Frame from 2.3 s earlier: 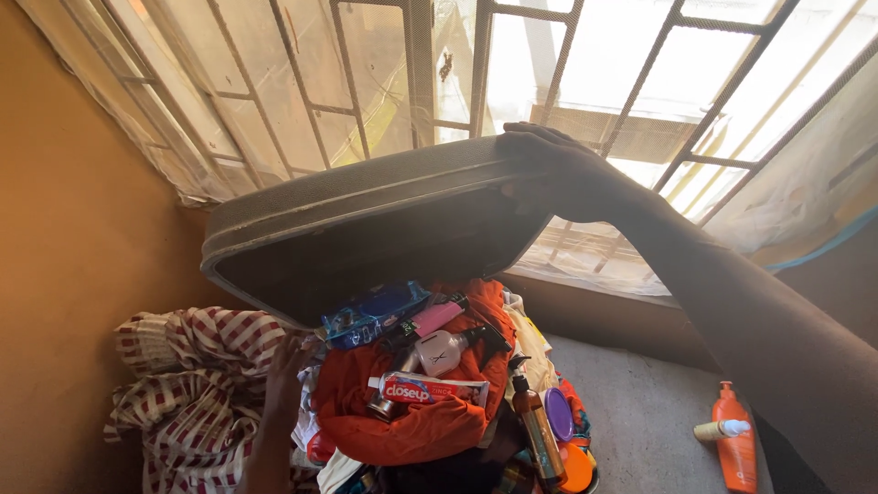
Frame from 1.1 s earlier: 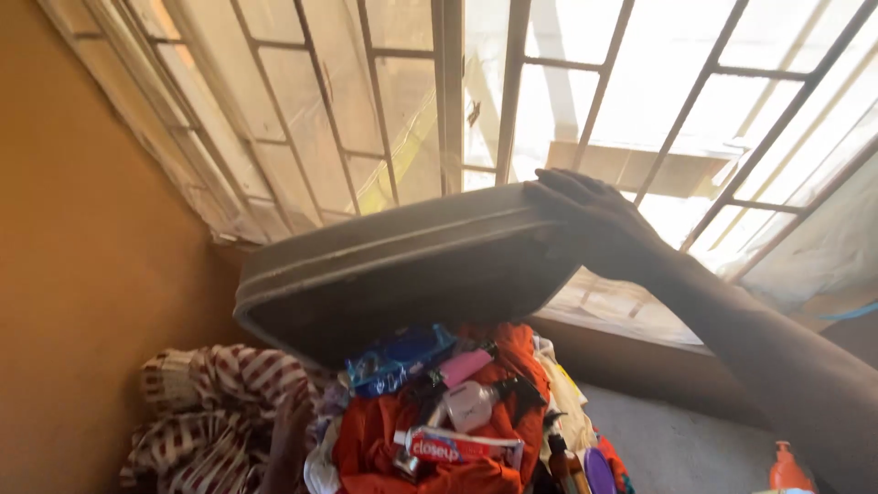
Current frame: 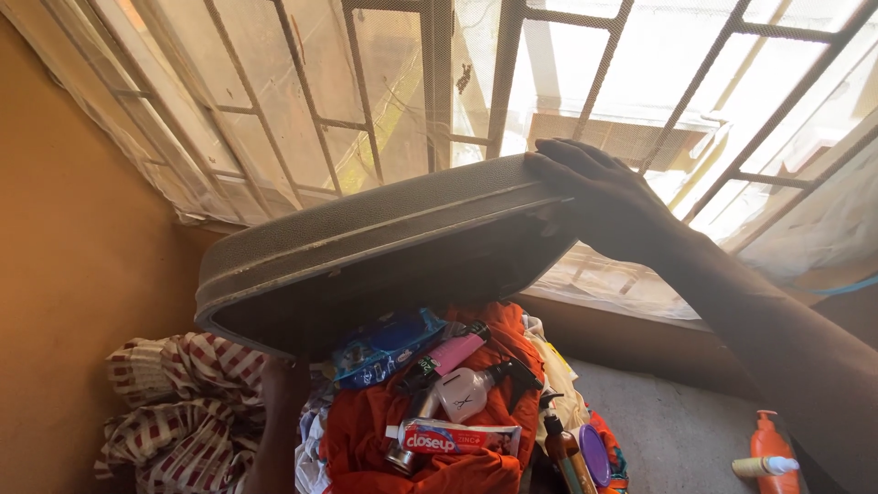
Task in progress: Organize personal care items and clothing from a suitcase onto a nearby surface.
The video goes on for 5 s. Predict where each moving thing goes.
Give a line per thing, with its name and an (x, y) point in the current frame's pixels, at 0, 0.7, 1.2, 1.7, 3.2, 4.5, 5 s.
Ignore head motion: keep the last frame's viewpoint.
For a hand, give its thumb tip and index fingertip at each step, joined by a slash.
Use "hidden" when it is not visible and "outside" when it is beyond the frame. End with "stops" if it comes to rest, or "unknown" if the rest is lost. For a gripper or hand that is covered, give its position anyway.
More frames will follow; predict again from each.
grey suitcase lid: (387, 258) (381, 259) (373, 259) (371, 260) (364, 271) (348, 246) (366, 259)
left hand: (305, 352)/(293, 343) (298, 362)/(292, 355) (298, 367)/(284, 361) (296, 372)/(285, 366) (294, 399)/(284, 390) (289, 398)/(273, 389) (282, 437)/(239, 417)
right hand: (541, 215)/(528, 158) (537, 211)/(522, 159) (526, 211)/(510, 154) (524, 207)/(510, 151) (506, 198)/(488, 152) (522, 236)/(544, 191) (619, 437)/(624, 412)

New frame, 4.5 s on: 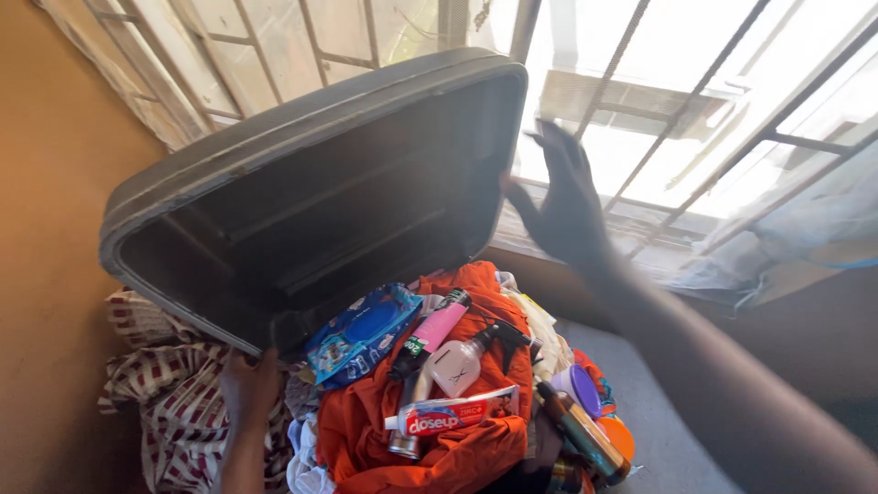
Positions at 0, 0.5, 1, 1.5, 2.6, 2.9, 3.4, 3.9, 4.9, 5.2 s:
left hand: (272, 349)/(255, 340) (263, 386)/(221, 365) outside outside outside outside outside outside outside outside
right hand: (505, 181)/(532, 131) (599, 393)/(606, 369) (602, 420)/(603, 390) (618, 448)/(612, 412) (540, 403)/(536, 384) (513, 393)/(510, 380) (515, 385)/(512, 374) (608, 473)/(607, 455) outside outside

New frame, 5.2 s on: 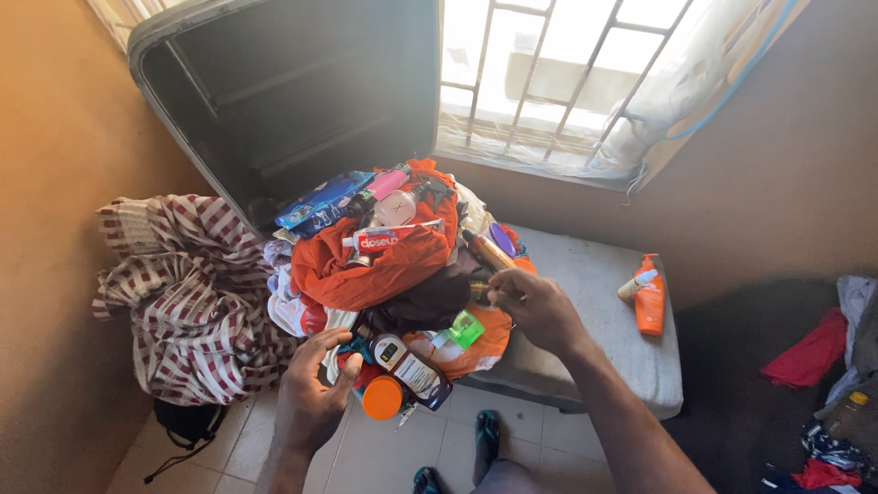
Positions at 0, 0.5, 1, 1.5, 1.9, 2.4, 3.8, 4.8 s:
amber bottle with black pump: (491, 255) (491, 255) (500, 250) (512, 243) (547, 180) (582, 179) (619, 202) (617, 270)
left hand: (357, 358)/(344, 334) (402, 294)/(388, 275) (459, 300)/(443, 284) (508, 281)/(489, 268) (515, 201)/(540, 206) (587, 211)/(557, 186) (601, 249)/(579, 214) (622, 284)/(603, 273)
right hand: (492, 295)/(492, 284) (498, 245)/(504, 228) (478, 243)/(484, 221) (499, 220)/(507, 199) (586, 141)/(561, 131) (633, 121)/(601, 124) (632, 160)/(621, 157) (640, 265)/(651, 253)

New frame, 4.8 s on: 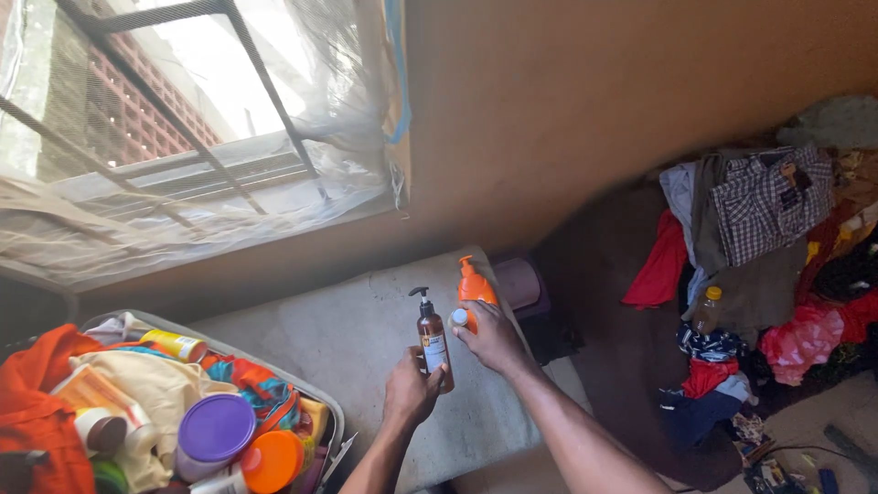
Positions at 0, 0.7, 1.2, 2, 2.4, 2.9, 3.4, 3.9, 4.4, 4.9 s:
amber bottle with black pump: (434, 347) (444, 331) (440, 327) (438, 348) stops
small spray bottle with white cap: (462, 318) (468, 333) (461, 326) (461, 341) stops
left hand: (444, 367)/(422, 353) (457, 349)/(436, 341) (452, 344)/(433, 335) (411, 380)/(371, 348) outside outside outside outside outside outside
right hand: (455, 330)/(463, 302) (455, 317)/(470, 299) (471, 308)/(483, 297) (442, 349)/(447, 326) (253, 473)/(259, 433) outside outside outside outside outside

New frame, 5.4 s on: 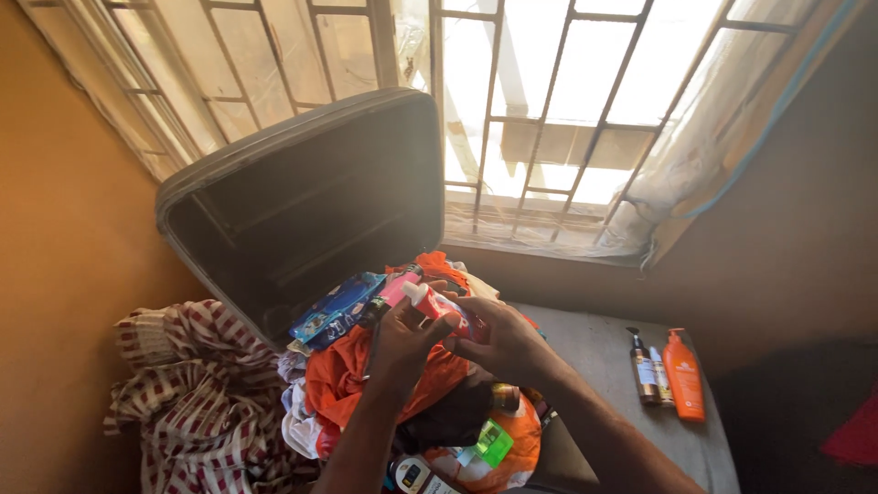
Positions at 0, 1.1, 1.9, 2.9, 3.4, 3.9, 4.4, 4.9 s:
red Closeup toothpaste tube: (442, 310) (463, 311) (432, 329) (502, 271) (566, 291) (631, 346) (621, 363) (613, 358)
left hand: (455, 315)/(446, 284) (477, 311)/(465, 290) (367, 329)/(377, 299) (429, 259)/(462, 235) (525, 255)/(544, 268) (624, 306)/(625, 315) (637, 355)/(601, 333) (616, 357)/(603, 338)
right hand: (449, 345)/(448, 305) (491, 333)/(482, 308) (534, 343)/(507, 308) (589, 282)/(574, 261) (632, 316)/(616, 303) (664, 383)/(665, 369) (656, 392)/(662, 382) (647, 385)/(657, 380)

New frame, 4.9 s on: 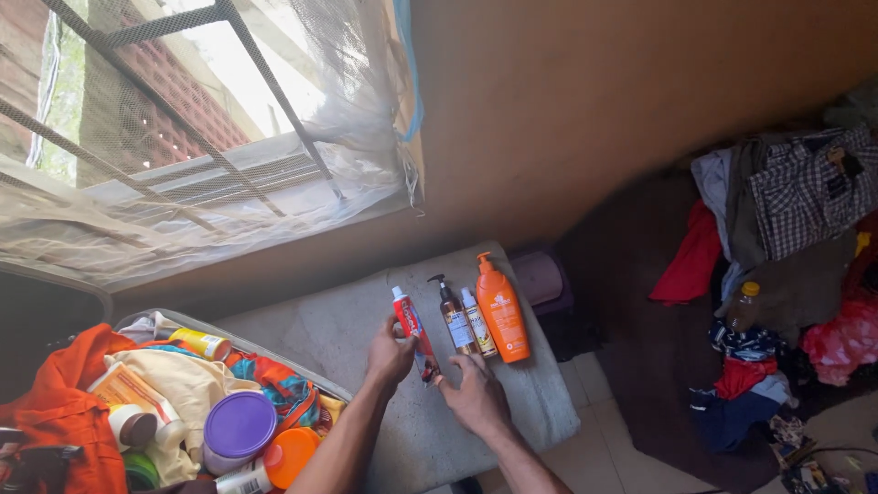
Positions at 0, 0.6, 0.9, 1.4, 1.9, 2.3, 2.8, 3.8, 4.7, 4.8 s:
red Closeup toothpaste tube: (414, 336) (438, 320) (437, 320) (435, 324) (436, 334) (434, 346) stops
left hand: (414, 338)/(398, 315) (428, 321)/(418, 299) (426, 322)/(420, 295) (431, 327)/(415, 297) (430, 342)/(406, 307) (389, 394)/(356, 350) outside outside outside outside
right hand: (439, 380)/(455, 359) (463, 351)/(473, 337) (463, 347)/(472, 329) (474, 338)/(483, 310) (471, 349)/(480, 316) (403, 379)/(412, 338) outside/(194, 448) outside outside/(29, 451) outside/(28, 430)

